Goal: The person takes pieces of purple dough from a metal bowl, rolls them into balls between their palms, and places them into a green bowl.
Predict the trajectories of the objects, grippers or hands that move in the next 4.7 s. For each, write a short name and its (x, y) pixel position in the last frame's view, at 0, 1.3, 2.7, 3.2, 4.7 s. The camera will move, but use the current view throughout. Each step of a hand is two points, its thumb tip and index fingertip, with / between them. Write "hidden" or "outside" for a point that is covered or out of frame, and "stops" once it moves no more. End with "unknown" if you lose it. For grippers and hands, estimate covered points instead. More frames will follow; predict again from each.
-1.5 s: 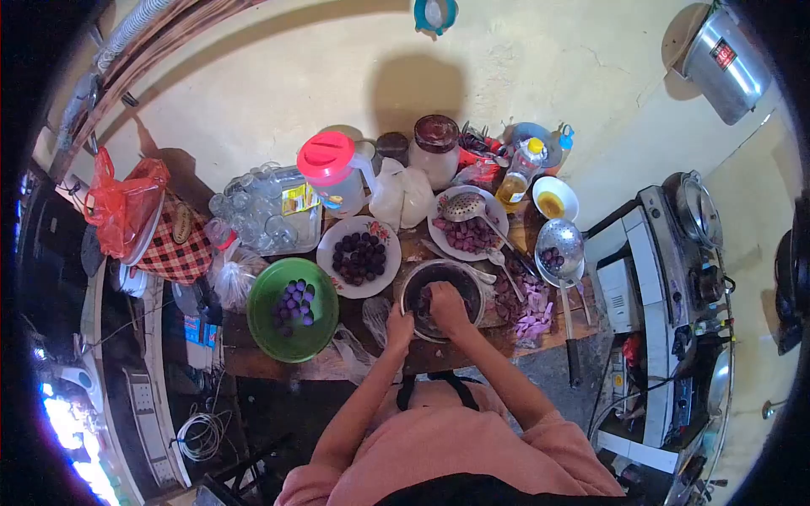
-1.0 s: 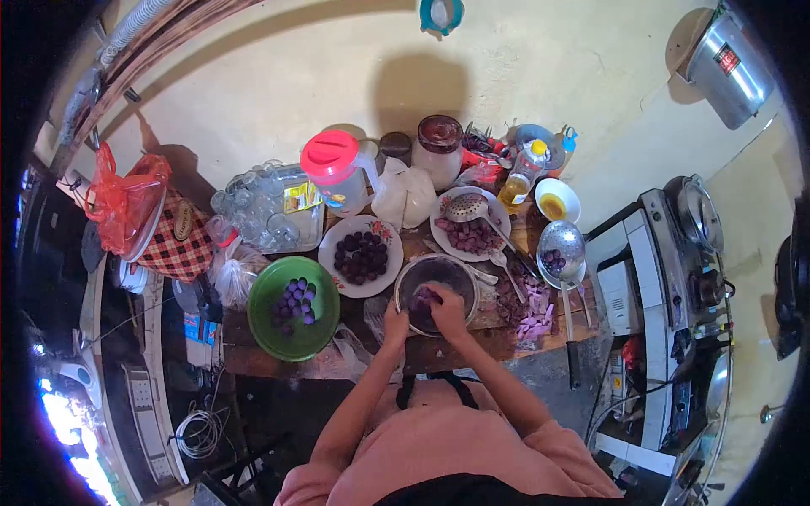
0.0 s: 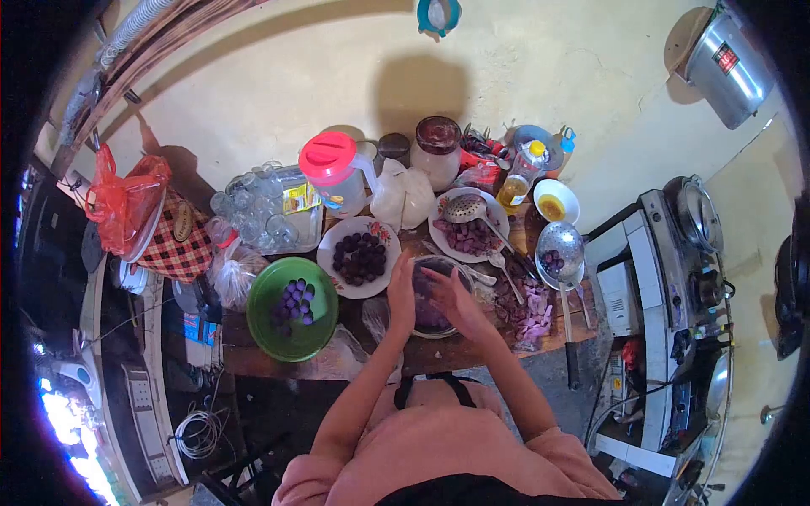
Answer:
left hand: (412, 264)/(408, 255) (388, 253)/(417, 248) (410, 277)/(425, 245) (395, 267)/(428, 244) (403, 263)/(446, 246)
right hand: (453, 269)/(424, 271) (428, 299)/(433, 274) (413, 285)/(423, 247) (409, 298)/(414, 256) (415, 281)/(419, 244)

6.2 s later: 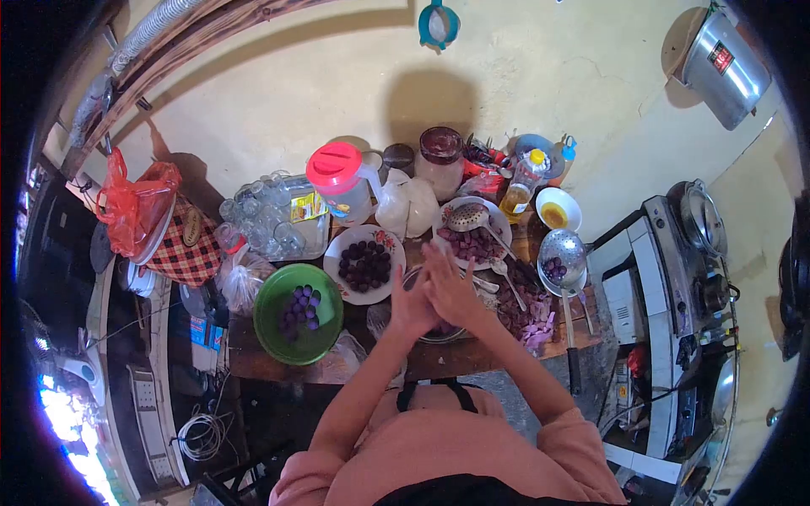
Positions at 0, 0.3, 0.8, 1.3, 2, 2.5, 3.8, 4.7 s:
left hand: (407, 276)/(441, 256) (400, 272)/(433, 255) (405, 278)/(438, 259) (421, 266)/(455, 252) (420, 270)/(459, 255) (405, 268)/(449, 251) (408, 273)/(439, 257) (408, 282)/(429, 293)
right hand: (419, 289)/(423, 251) (416, 294)/(421, 258) (391, 314)/(386, 275) (412, 288)/(421, 253) (388, 290)/(394, 241) (412, 278)/(417, 237) (408, 302)/(418, 258) (503, 276)/(498, 240)

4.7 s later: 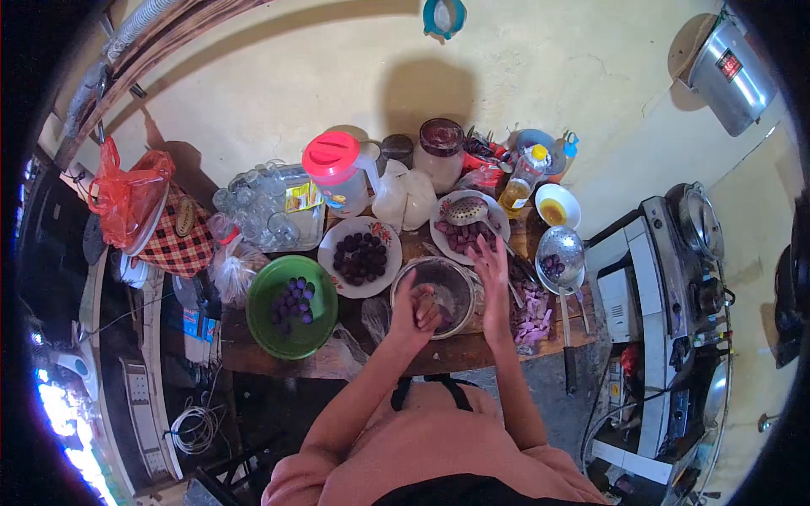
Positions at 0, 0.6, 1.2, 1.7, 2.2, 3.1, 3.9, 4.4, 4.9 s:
left hand: (405, 278)/(427, 289) (407, 281)/(438, 257) (428, 263)/(466, 255) (415, 263)/(447, 247) (425, 275)/(445, 271) (261, 325)/(271, 328) (274, 327)/(280, 322) (283, 322)/(287, 315) (308, 310)/(308, 304)
right hand: (505, 274)/(499, 237) (401, 316)/(402, 271) (434, 277)/(425, 243) (398, 298)/(399, 256) (390, 306)/(388, 259) (421, 328)/(411, 303) (432, 325)/(417, 306) (436, 309)/(426, 299) (429, 306)/(427, 296)

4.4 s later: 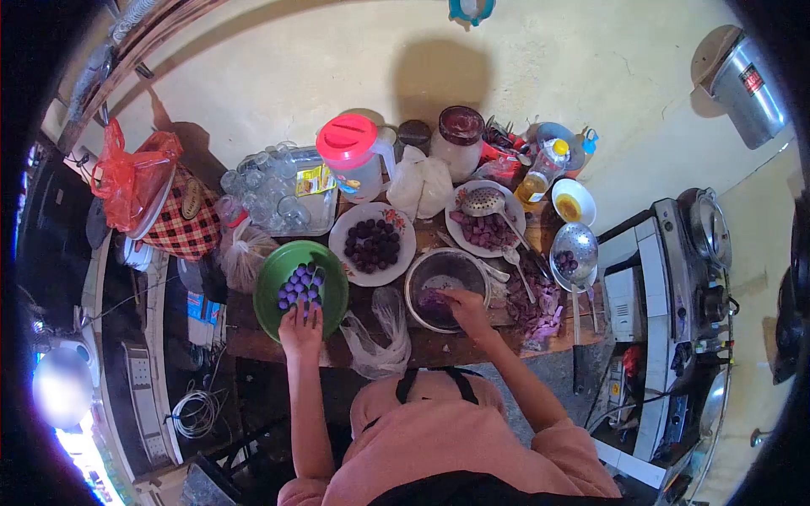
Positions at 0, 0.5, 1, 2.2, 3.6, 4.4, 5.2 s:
small purple dough piece: hidden hidden hidden (442, 296) (425, 292) (444, 286) hidden
left hand: (291, 310)/(296, 303) (319, 299)/(318, 291) (326, 300)/(325, 290) (442, 270)/(443, 284) (411, 260)/(442, 257) (435, 262)/(445, 266) (422, 263)/(433, 280)
right hand: (450, 301)/(441, 291) (443, 298)/(441, 288) (446, 296)/(444, 277) (455, 301)/(482, 238) (449, 293)/(453, 269) (494, 290)/(512, 261) (494, 295)/(506, 266)

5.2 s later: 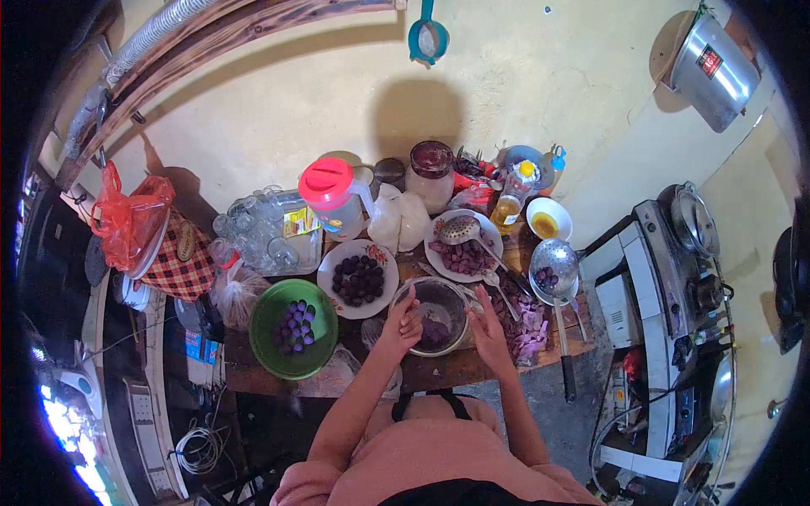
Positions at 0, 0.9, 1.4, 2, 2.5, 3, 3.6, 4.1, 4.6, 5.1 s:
left hand: (402, 292)/(414, 307) (395, 297)/(413, 290) (397, 302)/(435, 285) (392, 294)/(431, 272) (403, 302)/(440, 280) (405, 296)/(443, 277) (410, 290)/(449, 272) (413, 285)/(444, 271) (415, 288)/(446, 274) (415, 288)/(454, 271)
right hand: (471, 316)/(481, 287) (465, 301)/(472, 273) (407, 304)/(414, 267) (411, 304)/(415, 266) (392, 315)/(408, 280) (404, 318)/(401, 277) (400, 306)/(413, 266) (413, 304)/(418, 264) (399, 301)/(411, 270) (399, 319)/(397, 276)

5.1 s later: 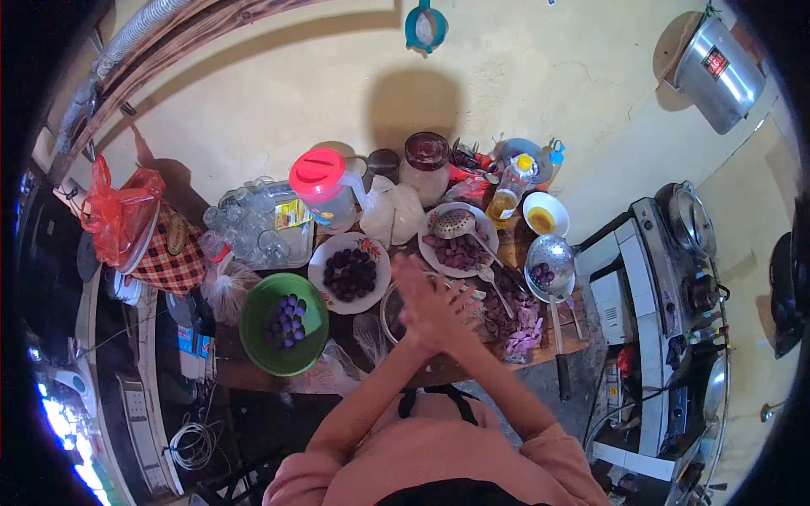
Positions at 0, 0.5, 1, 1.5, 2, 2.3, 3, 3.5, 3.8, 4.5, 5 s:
left hand: (408, 285)/(449, 267) (406, 285)/(447, 266) (399, 286)/(434, 267) (433, 310)/(442, 294) (293, 321)/(301, 322) (285, 315)/(289, 310) (281, 339)/(278, 333) (261, 351)/(253, 346) (264, 358)/(253, 350) (265, 359)/(255, 354) (283, 350)/(266, 339)
right hand: (391, 318)/(389, 273) (394, 303)/(401, 259) (406, 311)/(406, 267) (393, 328)/(391, 282) (466, 298)/(474, 268) (456, 300)/(466, 269) (459, 310)/(462, 282) (460, 312)/(463, 285) (448, 314)/(448, 288) (440, 320)/(440, 291) (438, 321)/(436, 294)

